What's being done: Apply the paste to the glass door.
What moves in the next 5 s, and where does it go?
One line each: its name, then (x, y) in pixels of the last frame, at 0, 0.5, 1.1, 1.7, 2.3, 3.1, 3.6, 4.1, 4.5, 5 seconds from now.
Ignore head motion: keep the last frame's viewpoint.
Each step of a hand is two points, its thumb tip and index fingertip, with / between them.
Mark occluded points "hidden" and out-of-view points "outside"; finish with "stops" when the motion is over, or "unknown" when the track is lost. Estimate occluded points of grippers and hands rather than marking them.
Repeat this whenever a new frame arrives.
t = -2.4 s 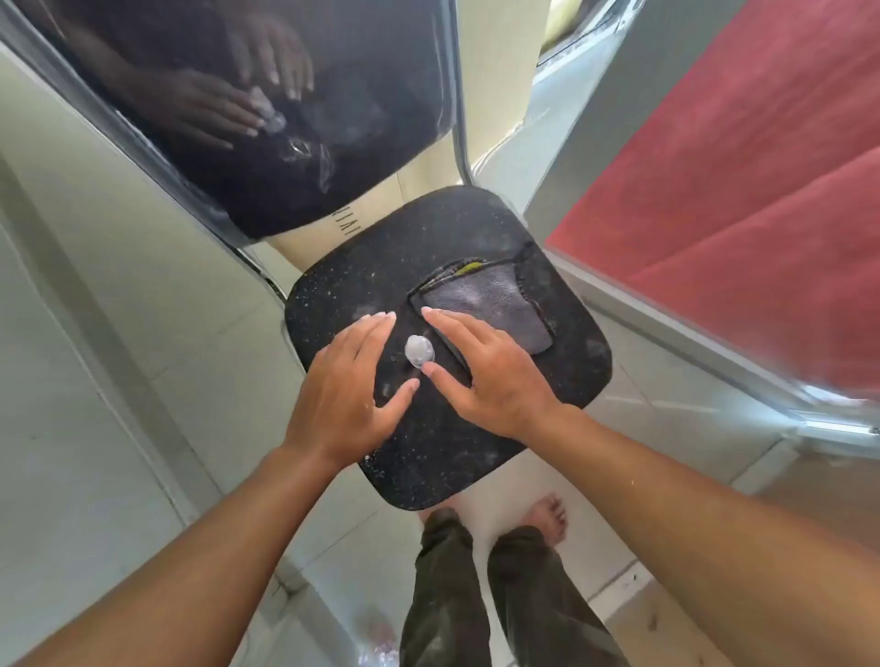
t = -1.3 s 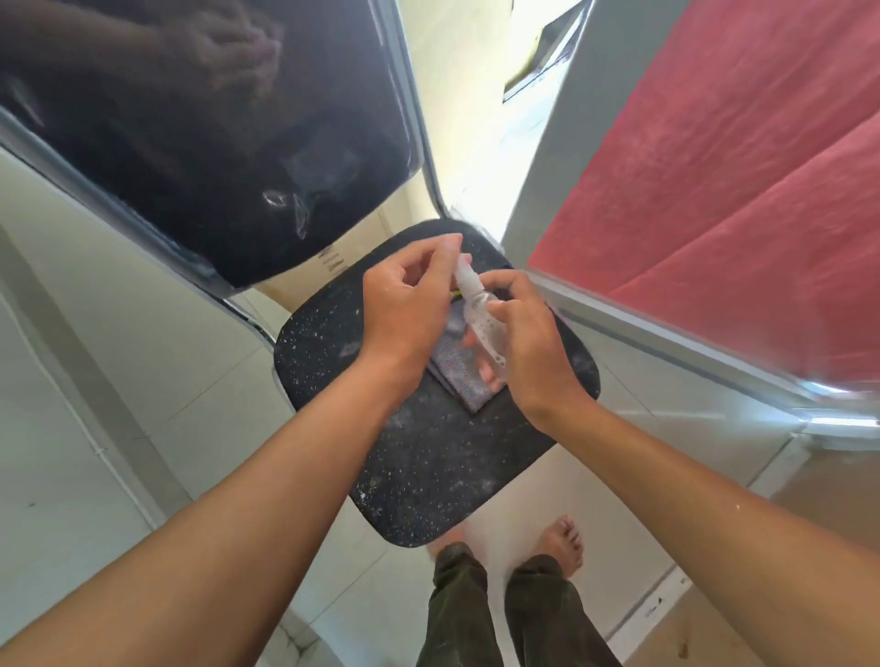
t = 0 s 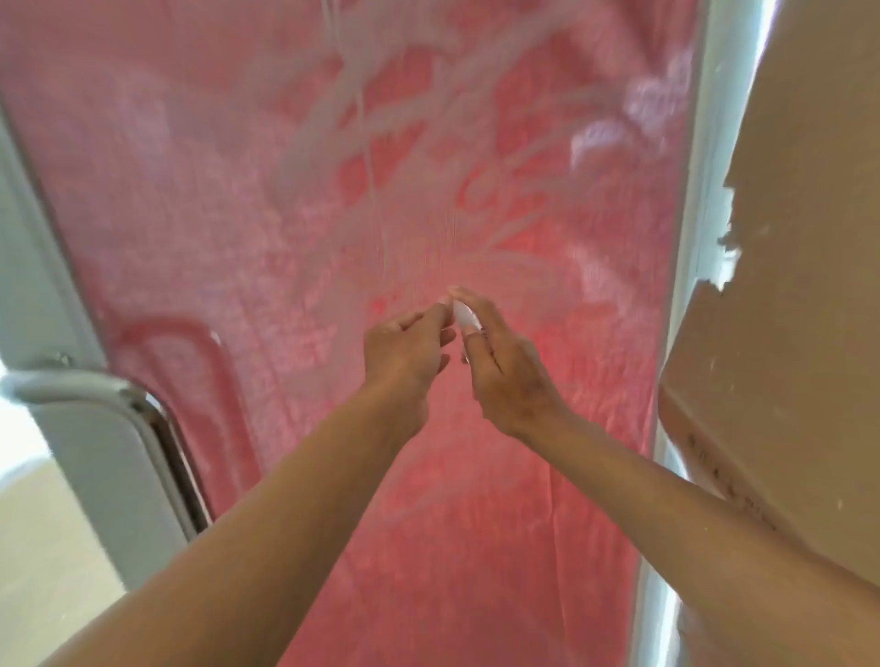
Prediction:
small clear spray bottle: (469, 323) (520, 6) outside outside outside outside outside outside outside outside
left hand: (450, 301)/(455, 313) (482, 15)/outside outside outside outside outside outside outside outside outside
right hand: (474, 330)/(450, 288) (508, 25)/outside outside outside outside outside outside outside outside outside

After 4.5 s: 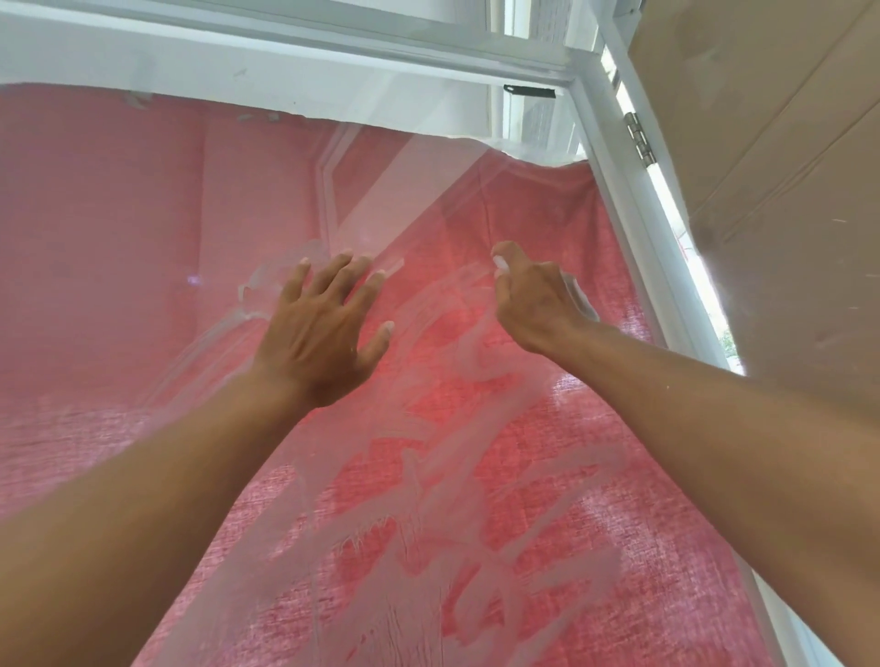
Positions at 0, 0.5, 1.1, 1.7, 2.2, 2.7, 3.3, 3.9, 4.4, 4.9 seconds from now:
small clear spray bottle: (500, 267) (515, 338) (556, 366) (507, 396) (453, 401) (381, 412) hidden hidden (458, 564) (402, 622)
left hand: (388, 322)/(371, 276) (401, 369)/(394, 313) (425, 410)/(420, 354) (397, 420)/(393, 361) (307, 455)/(303, 383) (273, 456)/(271, 384) (186, 543)/(196, 459) (135, 609)/(146, 511) (242, 642)/(262, 543) outside/(257, 579)
right hand: (506, 266)/(494, 259) (517, 333)/(505, 324) (561, 362)/(554, 349) (508, 395)/(498, 376) (454, 404)/(445, 374) (383, 412)/(379, 395) (261, 589)/(249, 552) (193, 664)/(195, 618) (459, 567)/(461, 532) (402, 631)/(404, 575)

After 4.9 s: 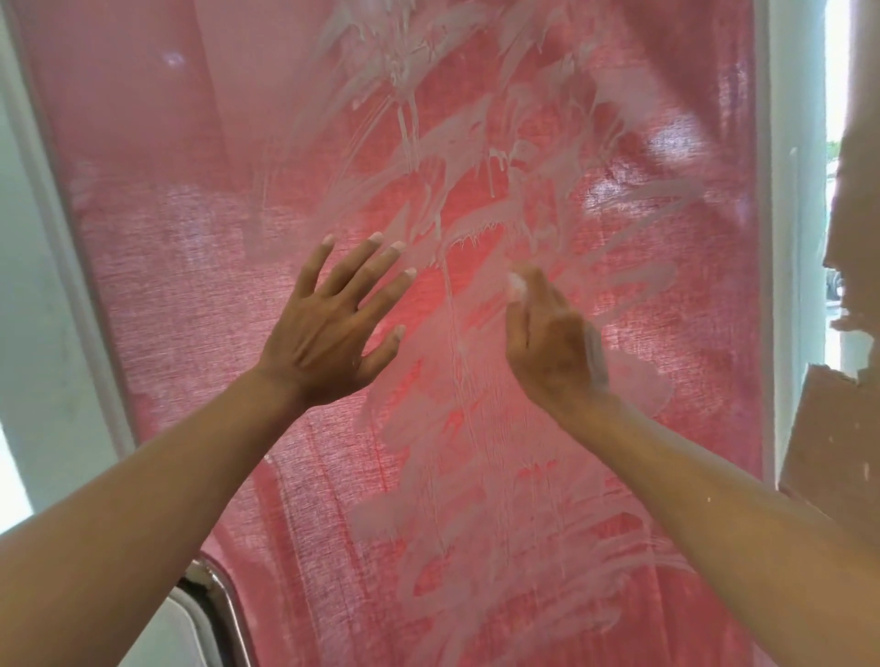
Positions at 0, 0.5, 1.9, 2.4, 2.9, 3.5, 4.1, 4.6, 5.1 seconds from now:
small clear spray bottle: (516, 289) hidden (630, 377) (648, 411) (647, 284) (660, 223) (692, 196) (633, 313) (531, 429)
left hand: (397, 318)/(400, 263) (364, 345)/(372, 290) (516, 338)/(521, 293) (562, 374)/(569, 333) (544, 319)/(546, 272) (598, 264)/(596, 202) (585, 264)/(581, 211) (560, 345)/(565, 294) (465, 460)/(465, 391)
right hand: (519, 290)/(514, 262) (415, 384)/(410, 356) (629, 375)/(624, 357) (648, 410)/(642, 393) (652, 278)/(645, 273) (670, 214)/(659, 210) (710, 186)/(698, 191) (630, 324)/(623, 284) (536, 437)/(523, 400)

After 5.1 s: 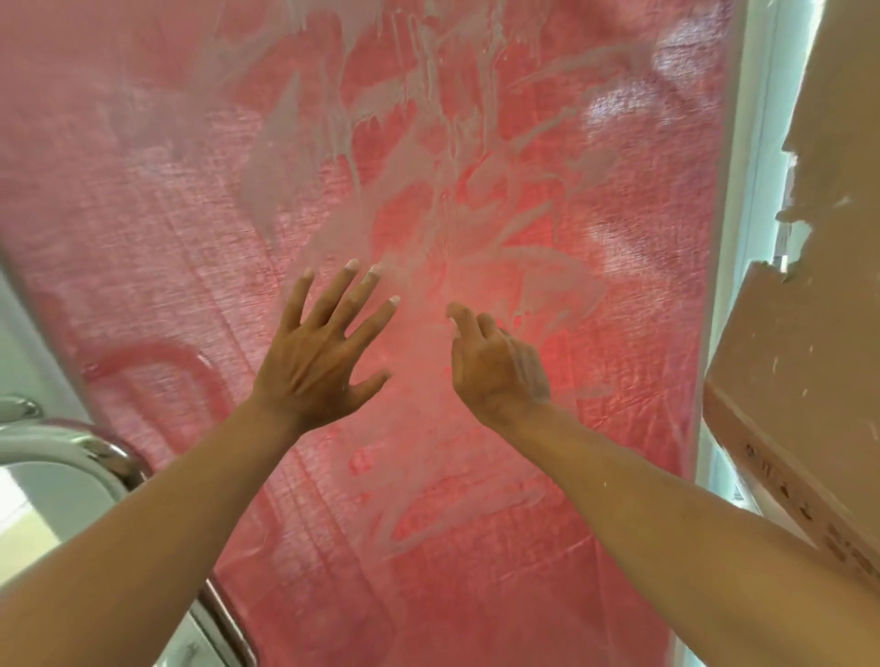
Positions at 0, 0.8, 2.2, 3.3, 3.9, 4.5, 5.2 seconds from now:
small clear spray bottle: (455, 327) (414, 369) (477, 485) (476, 469) (561, 466) (516, 505) (521, 501)
left hand: (387, 356)/(384, 289) (354, 408)/(349, 333) (405, 461)/(432, 416) (436, 442)/(460, 399) (475, 445)/(500, 408) (434, 501)/(468, 470) (425, 486)/(456, 451)
right hand: (458, 335)/(449, 299) (415, 378)/(412, 350) (475, 490)/(479, 474) (476, 464)/(476, 454) (561, 464)/(563, 459) (516, 507)/(519, 494) (519, 501)/(524, 491)

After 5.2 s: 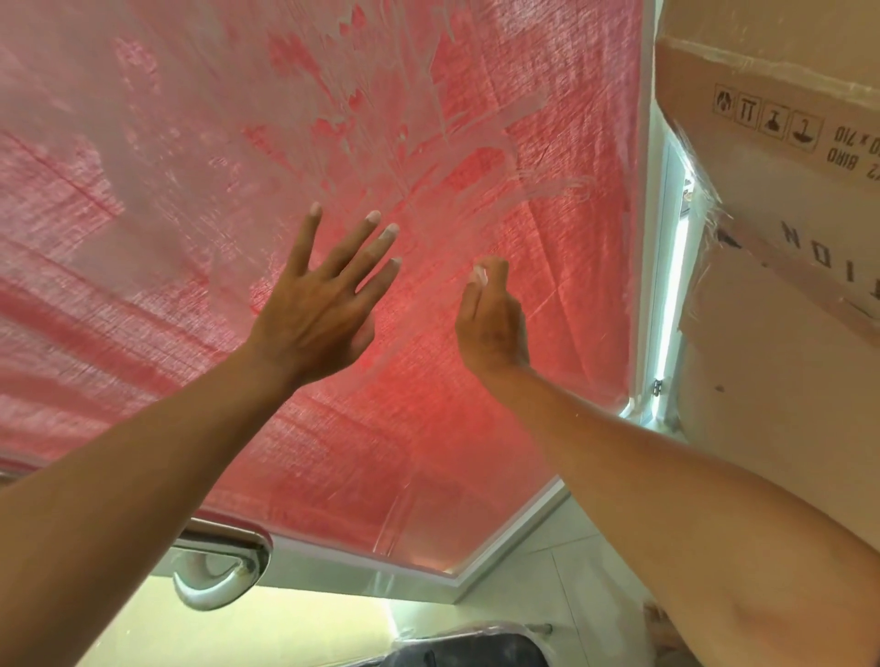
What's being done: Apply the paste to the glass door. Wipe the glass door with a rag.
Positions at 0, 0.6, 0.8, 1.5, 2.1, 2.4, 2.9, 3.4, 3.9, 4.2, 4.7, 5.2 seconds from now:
small clear spray bottle: (478, 278) (455, 183) (418, 177) (333, 58) (235, 414) (303, 658) outside outside outside stops
left hand: (364, 304)/(382, 249) (351, 228)/(354, 148) (338, 211)/(338, 124) (205, 188)/(110, 70) (100, 614)/outside outside outside outside outside outside outside outside
right hand: (476, 277)/(479, 267) (451, 182)/(454, 167) (413, 172)/(413, 156) (322, 72)/(310, 1) (181, 453)/(171, 402) outside/(233, 661) outside outside outside outside outside outside

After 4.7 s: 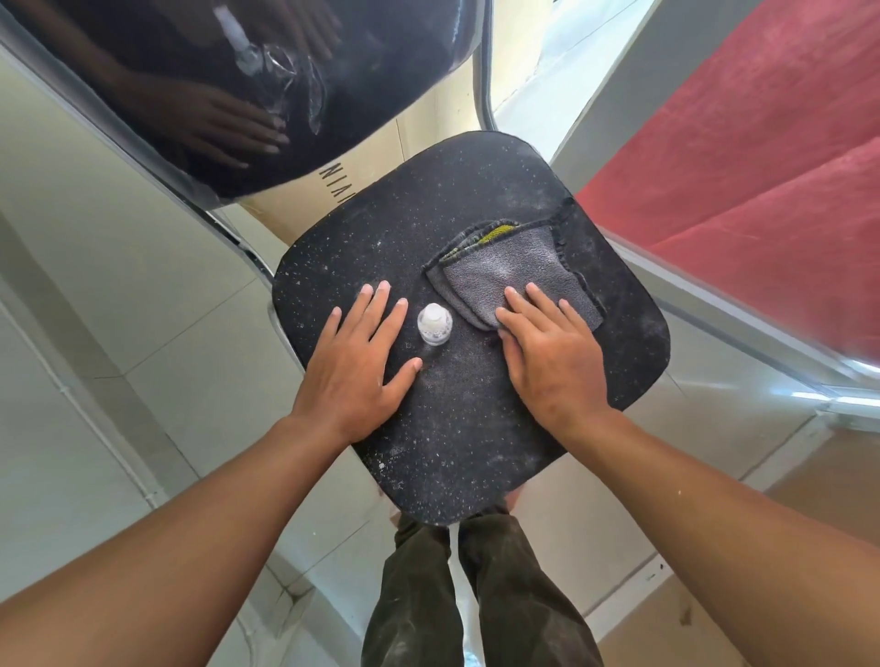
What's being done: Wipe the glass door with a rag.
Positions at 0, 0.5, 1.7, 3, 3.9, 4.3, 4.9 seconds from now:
dark gray rag: (512, 272) (533, 281) hidden hidden hidden hidden hidden
left hand: (416, 356)/(398, 292) (509, 299)/(489, 242) unknown
right hand: (503, 331)/(502, 311) (581, 247)/(558, 250) unknown

